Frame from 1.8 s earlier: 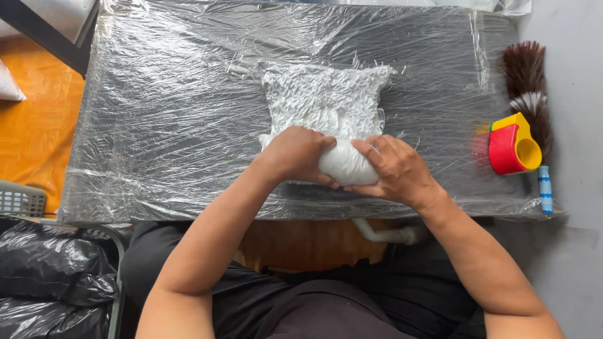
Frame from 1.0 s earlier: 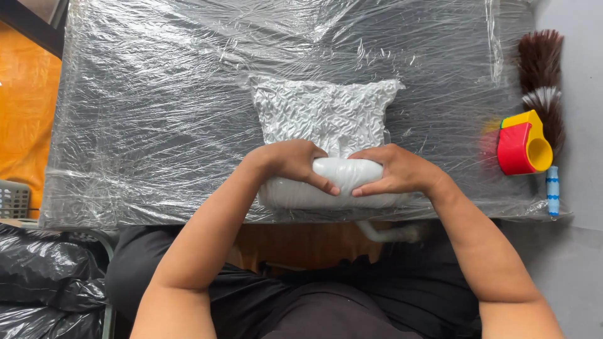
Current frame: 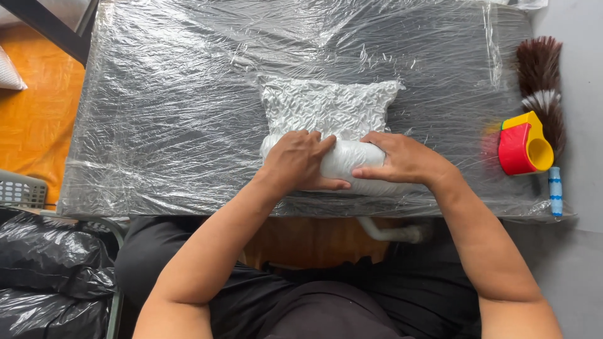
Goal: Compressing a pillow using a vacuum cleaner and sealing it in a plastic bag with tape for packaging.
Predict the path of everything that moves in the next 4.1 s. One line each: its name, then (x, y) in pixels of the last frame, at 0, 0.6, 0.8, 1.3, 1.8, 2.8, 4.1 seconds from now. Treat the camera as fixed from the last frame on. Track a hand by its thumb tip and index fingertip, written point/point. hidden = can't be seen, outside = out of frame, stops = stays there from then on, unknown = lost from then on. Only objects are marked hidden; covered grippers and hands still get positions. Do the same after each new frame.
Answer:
white pillow in plastic bag: (332, 141) (336, 122) (335, 118) (341, 124) (344, 114) (348, 93) (342, 138)
left hand: (346, 186)/(327, 142) (350, 147)/(329, 124) (351, 128)/(326, 118) (344, 109)/(330, 98) (333, 75)/(318, 57) (333, 53)/(322, 64) (344, 164)/(321, 104)
right hand: (357, 177)/(363, 145) (343, 152)/(356, 110) (348, 134)/(356, 104) (351, 121)/(356, 110) (355, 88)/(356, 93) (355, 48)/(359, 61) (355, 132)/(364, 109)

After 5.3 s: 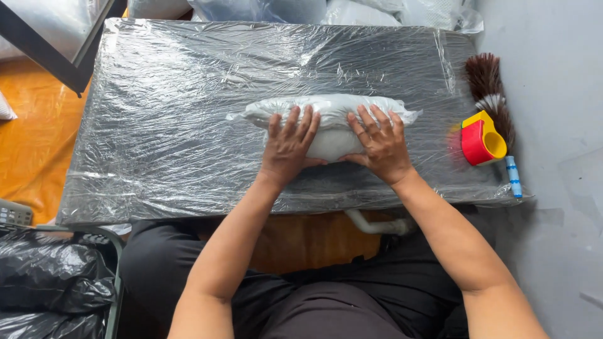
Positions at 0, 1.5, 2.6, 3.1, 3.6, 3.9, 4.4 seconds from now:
white pillow in plastic bag: (332, 127) (333, 111) (330, 116) (336, 114) (343, 120) stops
red and yellow tape dispenser: (482, 139) (482, 139) (482, 139) (482, 139) (500, 125) (505, 97) (457, 74)
left hand: (323, 166)/(318, 113) (329, 151)/(326, 96) (334, 144)/(341, 119) (330, 137)/(348, 123) (319, 139)/(351, 129) (320, 139)/(352, 127) (324, 142)/(352, 129)
right hand: (342, 160)/(346, 117) (343, 143)/(360, 95) (345, 145)/(366, 106) (419, 130)/(451, 102) (493, 136)/(507, 139) (531, 90)/(523, 92) (502, 50)/(481, 58)

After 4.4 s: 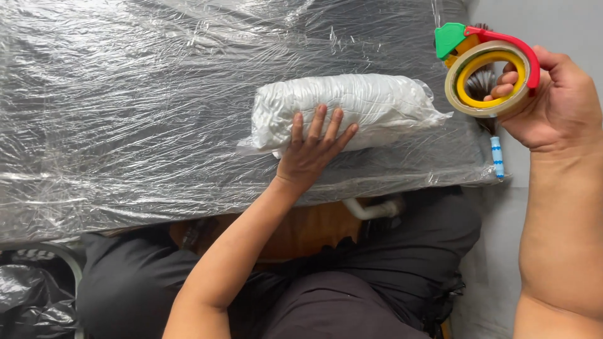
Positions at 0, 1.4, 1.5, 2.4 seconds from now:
white pillow in plastic bag: (343, 114) (337, 115) (336, 114) (339, 97)
red and yellow tape dispenser: (488, 73) (381, 107) (380, 104) (369, 151)
left hand: (314, 133)/(354, 123) (332, 131)/(351, 111) (331, 131)/(352, 108) (324, 110)/(337, 75)
right hand: (543, 51)/(518, 57) (406, 78)/(393, 87) (403, 80)/(396, 93) (380, 161)/(375, 161)

